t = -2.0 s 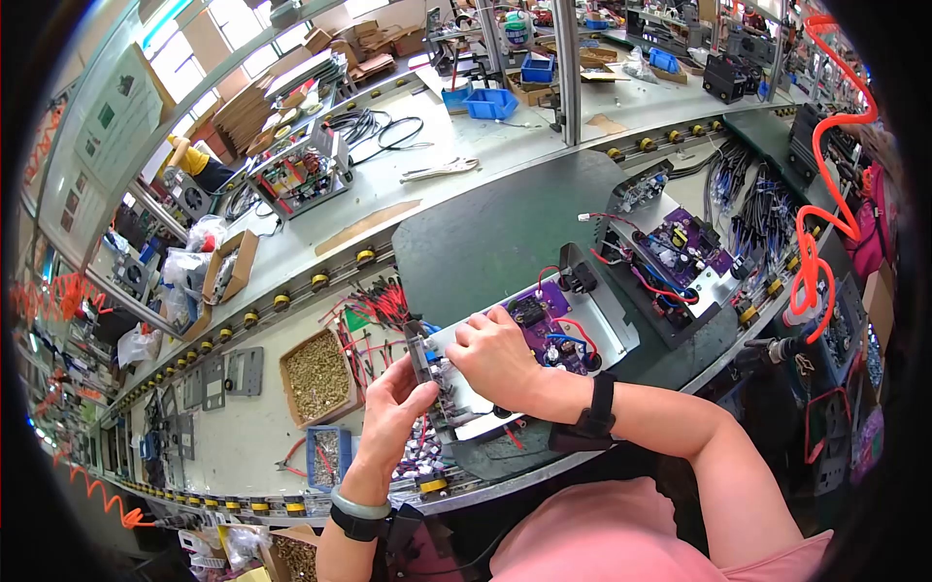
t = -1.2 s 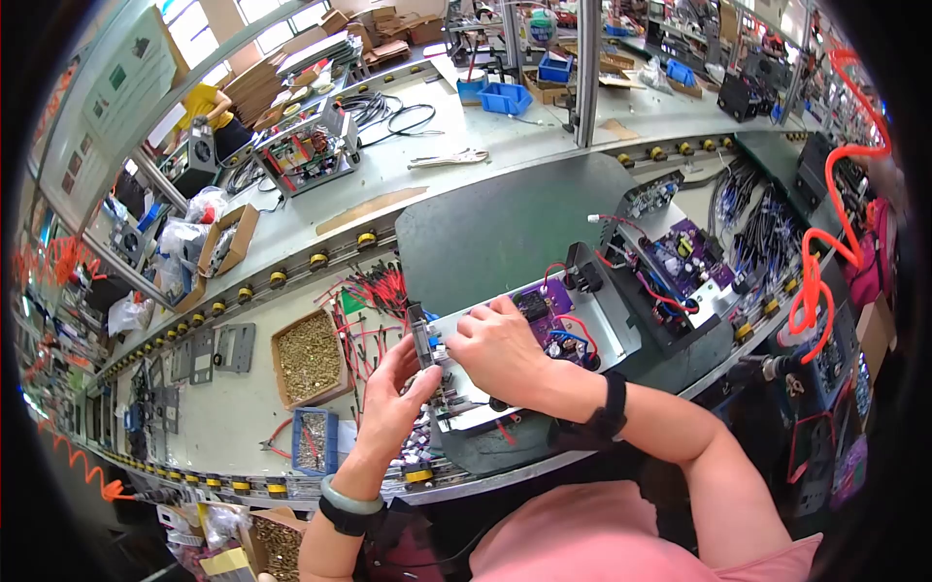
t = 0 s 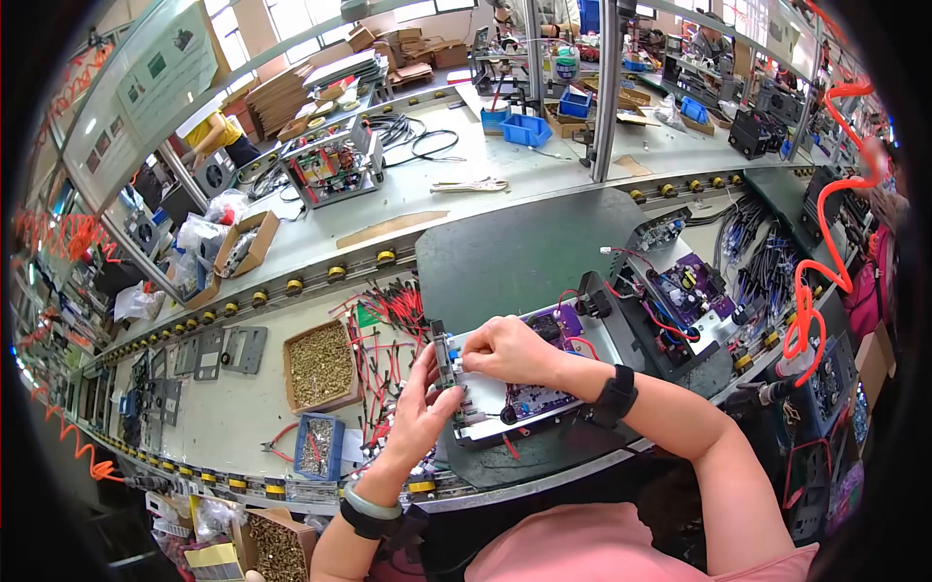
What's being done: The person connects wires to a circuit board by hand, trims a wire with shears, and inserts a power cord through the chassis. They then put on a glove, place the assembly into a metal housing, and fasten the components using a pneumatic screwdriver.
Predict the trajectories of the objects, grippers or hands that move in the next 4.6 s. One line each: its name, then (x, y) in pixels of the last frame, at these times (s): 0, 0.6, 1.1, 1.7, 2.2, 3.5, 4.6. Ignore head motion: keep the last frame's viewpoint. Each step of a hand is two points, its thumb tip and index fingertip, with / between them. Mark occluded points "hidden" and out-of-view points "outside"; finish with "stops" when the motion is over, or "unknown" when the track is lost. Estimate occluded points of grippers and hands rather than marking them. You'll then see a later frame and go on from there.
red and black wire with white connectors: hidden hidden hidden (406, 376) (369, 409) (499, 325) (497, 366)
left hand: (461, 391)/(438, 346) (453, 391)/(433, 347) (422, 368)/(413, 338) (404, 379)/(399, 381) (343, 388)/(336, 379) (521, 348)/(508, 347) (500, 309)/(502, 289)
right hand: (470, 359)/(466, 357) (469, 366)/(466, 364) (479, 354)/(477, 342) (539, 361)/(529, 349) (420, 441)/(406, 401) (603, 347)/(596, 336) (589, 356)/(579, 332)

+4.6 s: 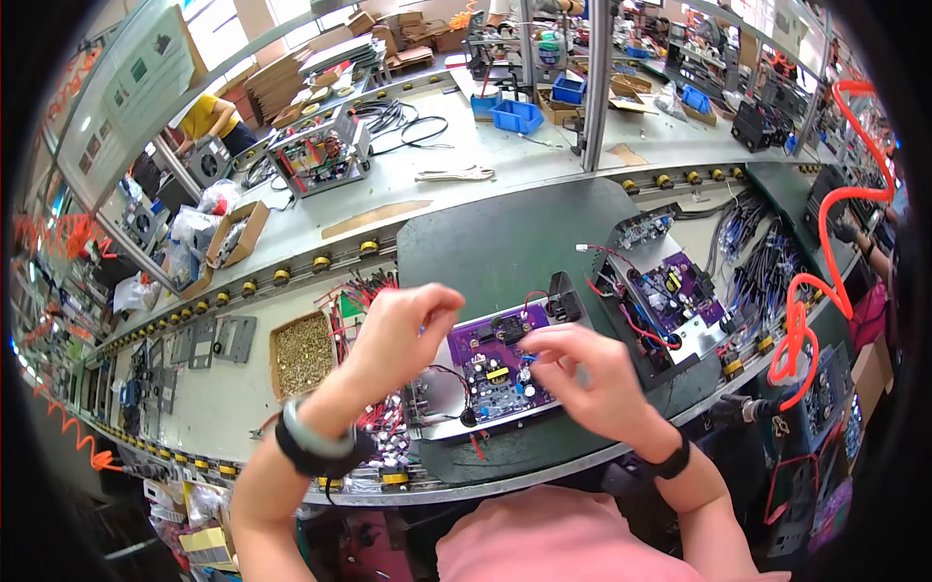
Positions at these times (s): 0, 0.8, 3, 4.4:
left hand: (453, 314)/(456, 293) (415, 373)/(390, 345) (430, 338)/(436, 350) (505, 345)/(505, 339)
right hand: (541, 370)/(532, 343) (438, 342)/(438, 339) (533, 381)/(525, 341) (544, 357)/(541, 351)

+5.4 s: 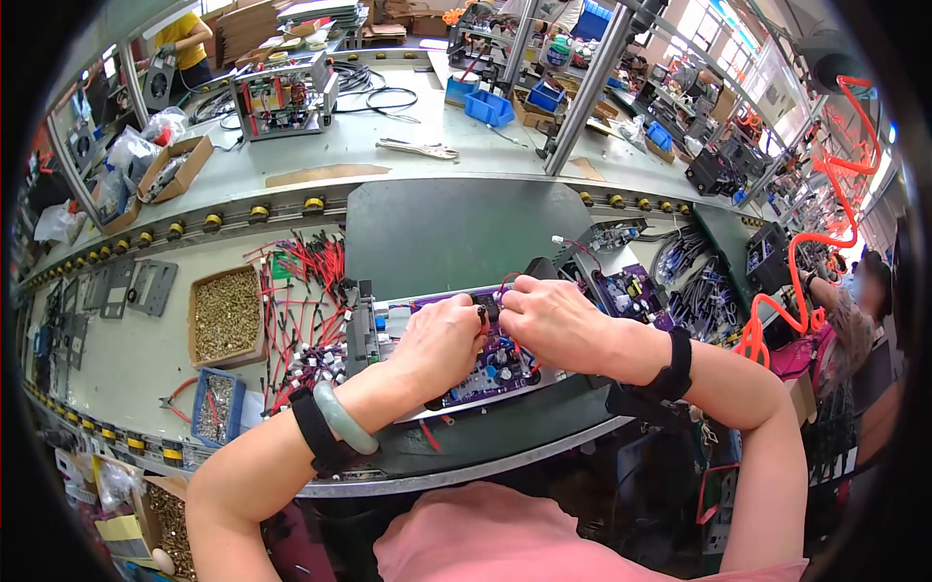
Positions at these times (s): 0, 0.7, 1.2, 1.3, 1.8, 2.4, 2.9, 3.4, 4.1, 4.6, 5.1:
metal chassis with purple circuit board: (459, 349) (459, 349) (459, 349) (459, 349) (459, 349) (459, 349) (459, 349) (459, 349) (459, 349) (465, 352) (437, 352)
left hand: (480, 339)/(476, 331) (483, 342)/(474, 336) (481, 344)/(474, 337) (481, 346)/(475, 339) (496, 317)/(482, 311) (500, 319)/(487, 318) (500, 332)/(492, 322) (553, 327)/(540, 320) (523, 300)/(515, 294) (513, 307)/(500, 305) (490, 314)/(478, 305)
right hand: (524, 334)/(524, 327) (516, 341)/(516, 334) (524, 340)/(524, 331) (519, 346)/(521, 337) (527, 341)/(530, 334) (536, 336)/(540, 328) (534, 334)/(538, 324) (568, 309)/(575, 302) (545, 296)/(546, 285) (555, 316)/(549, 276) (535, 323)/(528, 277)

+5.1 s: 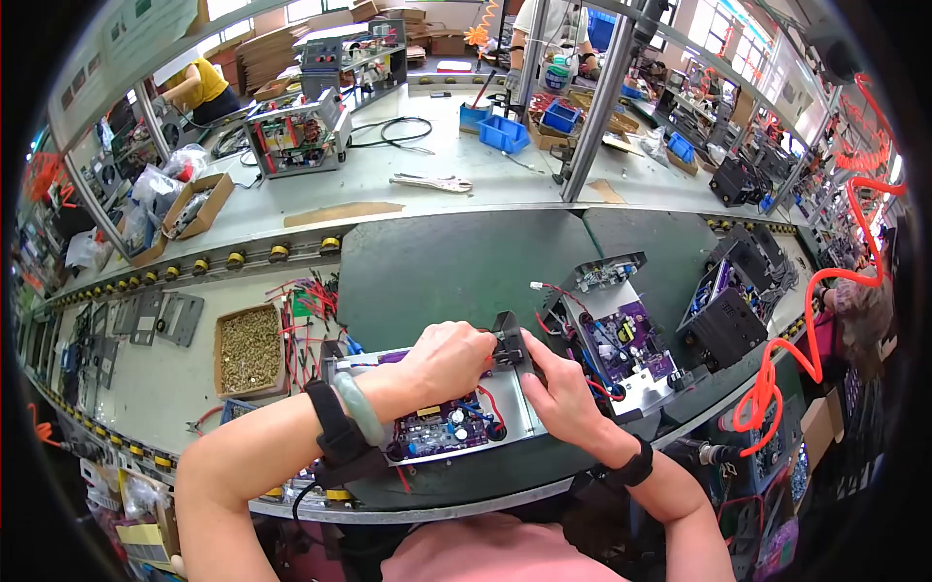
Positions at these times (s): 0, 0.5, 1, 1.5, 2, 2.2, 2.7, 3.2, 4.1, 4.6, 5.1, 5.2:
metal chassis with purple circuit board: (434, 402) (434, 404) (435, 396) (439, 397) (444, 396) (445, 396) (460, 419) stops
second metal chassis with purple circuit board: (623, 338) (623, 338) (623, 338) (623, 338) (623, 338) (623, 338) (623, 338) (631, 344) (623, 336) (600, 348) (507, 361) (513, 364)
dark green work pallet: (469, 332) (469, 332) (469, 332) (469, 332) (469, 332) (469, 332) (469, 332) (469, 332) (489, 348) (470, 356) (411, 363) (403, 348)
left hand: (486, 365)/(475, 357) (487, 370)/(476, 361) (486, 358)/(496, 353) (484, 355)/(471, 355) (488, 358)/(476, 358) (491, 357)/(482, 355) (563, 292)/(541, 278) (560, 273)/(554, 269) (571, 311)/(560, 262) (531, 307)/(533, 266) (454, 295)/(427, 291) (458, 298)/(417, 298)
right hand: (528, 377)/(523, 329) (527, 378)/(525, 332) (526, 379)/(528, 331) (525, 379)/(529, 328) (526, 379)/(528, 328) (526, 380)/(528, 329) (555, 400)/(567, 347) (591, 435)/(675, 401) (629, 401)/(657, 381) (599, 408)/(633, 391) (513, 465)/(565, 418) (502, 467)/(562, 418)

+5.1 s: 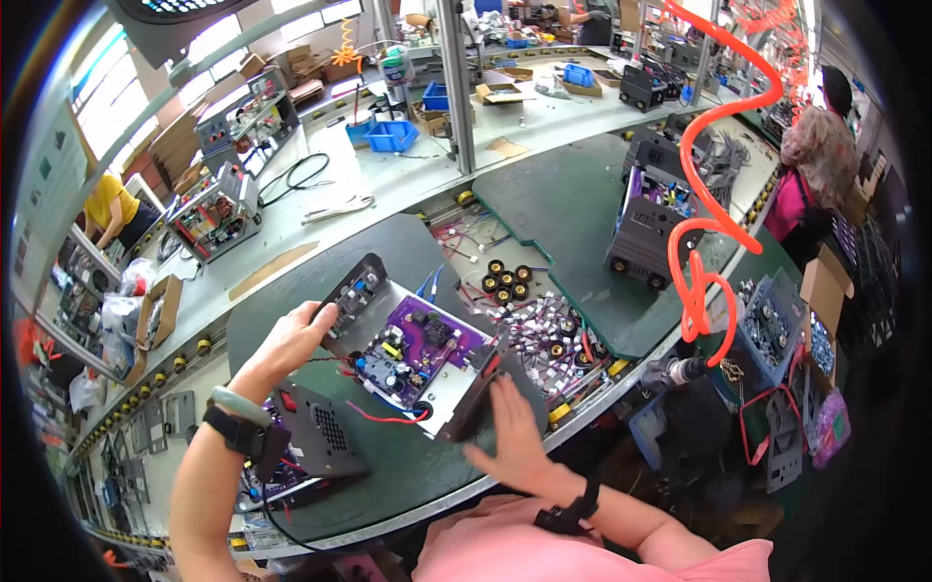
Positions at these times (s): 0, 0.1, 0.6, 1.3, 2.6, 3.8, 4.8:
second metal chassis with purple circuit board: (417, 349) (414, 350) (423, 369) (420, 362) stops
second red and black wire with white connector: (444, 265) (444, 265) (444, 265) (403, 461) hidden (397, 363) (374, 378)
dark green work pallet: (371, 378) (359, 361) stops
left hand: (338, 309)/(326, 313) (343, 310)/(321, 322) (376, 461)/(339, 418) (430, 474)/(428, 475) (375, 415)/(371, 420) (343, 357)/(342, 351) (345, 358)/(346, 357)
right hand: (468, 444)/(502, 383) (450, 449)/(492, 385) (490, 366)/(490, 336) (453, 471)/(453, 465) (425, 400)/(423, 399) (382, 424)/(388, 416) (396, 427)/(398, 422)

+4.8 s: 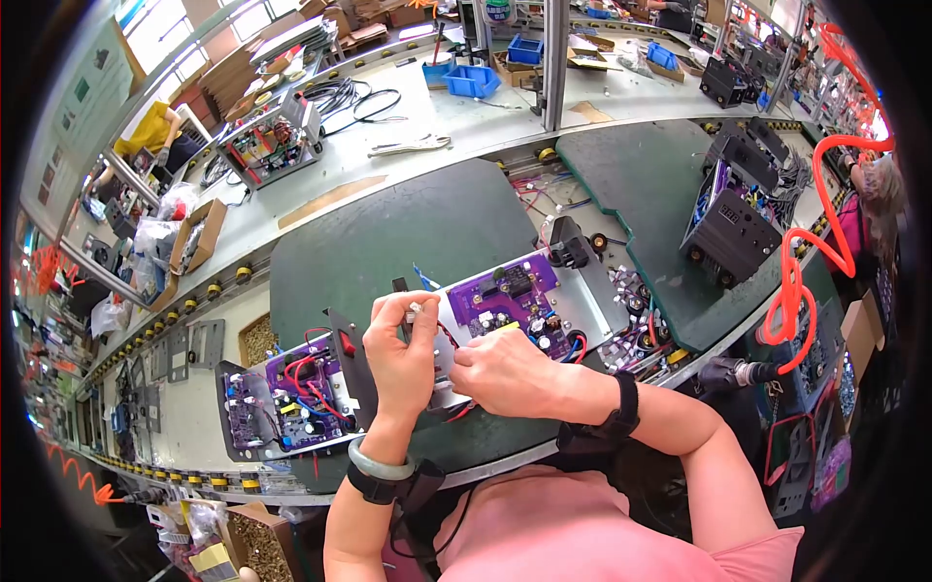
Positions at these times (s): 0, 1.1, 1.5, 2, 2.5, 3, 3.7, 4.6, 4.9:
second red and black wire with white connector: (441, 327) (448, 332) (452, 351) (457, 329) (442, 322) stops
left hand: (430, 302)/(430, 301) (438, 304)/(434, 300) (447, 353)/(440, 336) (443, 341)/(442, 330) (405, 305)/(388, 274) (409, 312)/(410, 293) (412, 313)/(405, 292) (413, 344)/(389, 306) (415, 355)/(394, 313)
right hand: (470, 386)/(474, 381) (470, 388)/(476, 385) (448, 357)/(437, 350) (454, 341)/(447, 347) (452, 321)/(457, 321) (449, 328)/(452, 324) (443, 335)/(446, 329) (438, 316)/(443, 324) (434, 325)/(436, 337)

